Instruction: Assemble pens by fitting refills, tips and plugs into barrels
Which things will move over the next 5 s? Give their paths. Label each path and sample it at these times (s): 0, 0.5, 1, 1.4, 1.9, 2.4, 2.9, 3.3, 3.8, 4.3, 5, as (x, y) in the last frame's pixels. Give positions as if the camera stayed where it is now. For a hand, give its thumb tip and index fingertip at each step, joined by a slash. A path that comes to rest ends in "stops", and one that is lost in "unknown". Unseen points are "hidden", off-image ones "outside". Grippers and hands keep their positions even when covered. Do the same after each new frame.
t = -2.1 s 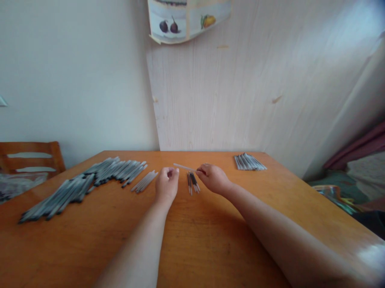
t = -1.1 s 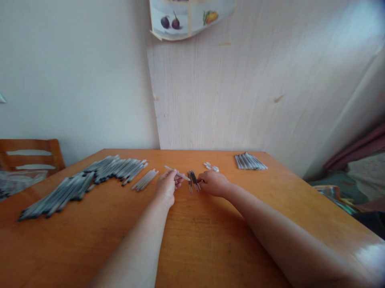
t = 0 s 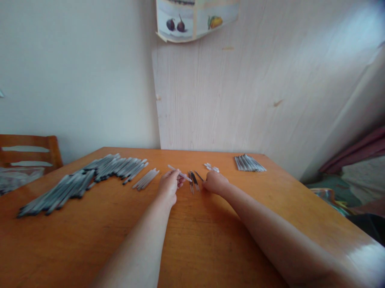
translucent pen barrel: (180, 173) (186, 175) (183, 172) (188, 176) (194, 180) (196, 182) stops
black ink refill: (202, 178) (197, 177) (194, 178) (203, 158) (218, 155) (219, 161) (212, 169) (200, 178) (196, 183) (194, 184) hidden
left hand: (181, 171)/(180, 173) (187, 173)/(187, 174) (182, 168)/(183, 169) (190, 172)/(192, 170) (197, 180)/(200, 179) (199, 182)/(201, 182) (201, 185)/(203, 185) (201, 184)/(203, 185) (200, 181)/(202, 183) stops
right hand: (205, 183)/(207, 183) (201, 180)/(205, 186) (195, 181)/(196, 185) (213, 154)/(213, 155) (230, 149)/(233, 144) (229, 151)/(231, 145) (223, 156)/(224, 152) (208, 166)/(211, 164) (204, 167)/(206, 169) (208, 167)/(205, 168) (223, 171)/(217, 169)

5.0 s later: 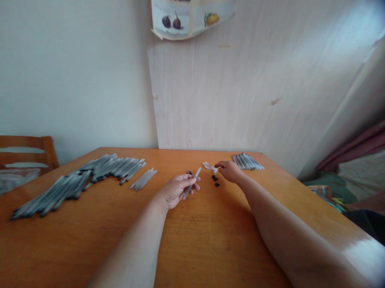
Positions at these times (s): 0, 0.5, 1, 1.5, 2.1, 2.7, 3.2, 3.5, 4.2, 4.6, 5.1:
small black end plug: hidden (217, 179) (216, 179) (218, 177) (209, 167) (207, 170) stops
right hand: (221, 170)/(215, 168) (220, 176)/(218, 177) (220, 180)/(218, 179) (220, 178)/(220, 179) (210, 170)/(210, 168) (208, 172)/(207, 170) (209, 172)/(207, 170) (208, 172)/(207, 170) (207, 173)/(206, 172) (206, 172)/(208, 174) (202, 168)/(212, 177)

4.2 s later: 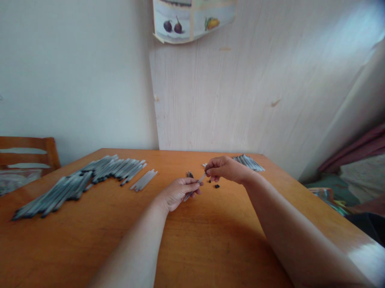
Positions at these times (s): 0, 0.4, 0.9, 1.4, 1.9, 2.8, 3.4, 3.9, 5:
right hand: (207, 174)/(206, 173) (206, 173)/(208, 176) (202, 169)/(213, 178) (206, 171)/(209, 174) (202, 169)/(211, 178) (202, 170)/(212, 178) (205, 173)/(210, 177) (205, 169)/(211, 176) (205, 167)/(209, 171)

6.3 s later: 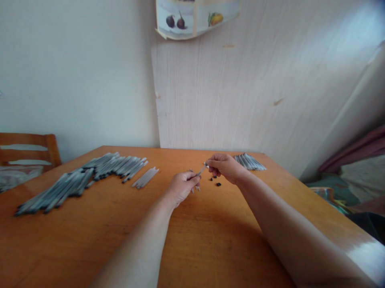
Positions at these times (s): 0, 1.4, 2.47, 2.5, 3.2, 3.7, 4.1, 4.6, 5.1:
translucent pen barrel: (196, 177) (192, 171) (190, 169) (190, 169) (186, 168) (182, 163) (180, 163) (179, 162) (184, 164)
small black end plug: (208, 166) (197, 159) (193, 157) (193, 157) (188, 153) (181, 147) (170, 148) (168, 148) (174, 150)
small clear pen tip: hidden (219, 170) (224, 173) (224, 173) (227, 163) (220, 156) (202, 168) (193, 180) (194, 180)
left hand: (201, 178)/(201, 182) (197, 173)/(196, 178) (195, 172)/(195, 175) (195, 172)/(195, 175) (192, 169)/(192, 171) (187, 164)/(186, 163) (185, 162)/(184, 162) (184, 162)/(183, 163) (189, 165)/(187, 166)
right hand: (207, 162)/(210, 166) (222, 173)/(216, 170) (226, 173)/(225, 174) (226, 172)/(225, 173) (227, 164)/(227, 167) (219, 156)/(218, 157) (202, 171)/(203, 172) (194, 181)/(195, 184) (194, 180)/(196, 184)

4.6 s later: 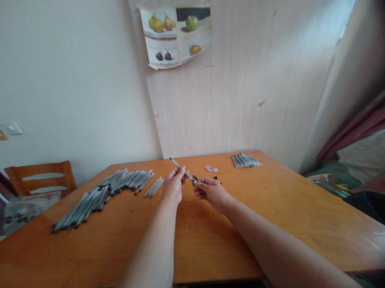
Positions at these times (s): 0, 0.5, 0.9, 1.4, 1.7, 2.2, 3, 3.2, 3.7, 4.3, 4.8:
translucent pen barrel: (182, 169) (186, 170) (186, 171) (187, 172) (188, 172) (187, 172) (187, 174) (187, 174) (187, 175) (187, 176) (208, 164)
small black end plug: (171, 158) (176, 159) (176, 160) (175, 162) (176, 163) (176, 163) (174, 167) (174, 168) (173, 168) (174, 170) (198, 155)
left hand: (186, 168)/(185, 169) (190, 170)/(188, 172) (191, 170)/(189, 172) (192, 171)/(191, 174) (193, 172)/(191, 175) (192, 172)/(191, 174) (192, 173)/(191, 174) (191, 173)/(189, 173) (190, 173)/(188, 174) (190, 173)/(188, 175) (183, 174)/(184, 178)
right hand: (196, 183)/(198, 186) (196, 182)/(198, 186) (196, 183)/(199, 185) (197, 182)/(199, 186) (197, 183)/(199, 186) (198, 183)/(199, 185) (201, 181)/(203, 182) (204, 178)/(204, 181) (202, 182)/(202, 181) (200, 182)/(201, 186) (216, 171)/(216, 174)

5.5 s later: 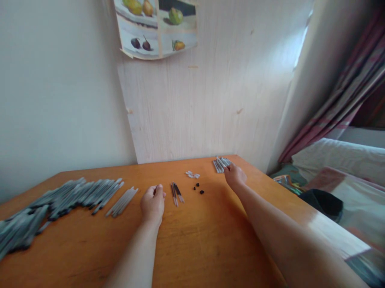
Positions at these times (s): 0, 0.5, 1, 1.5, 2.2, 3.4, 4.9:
right hand: (226, 167)/(227, 171) (223, 167)/(225, 170) (222, 168)/(224, 171) (222, 169)/(225, 171) (227, 168)/(226, 171) (226, 169)/(225, 173) (214, 178)/(207, 178)

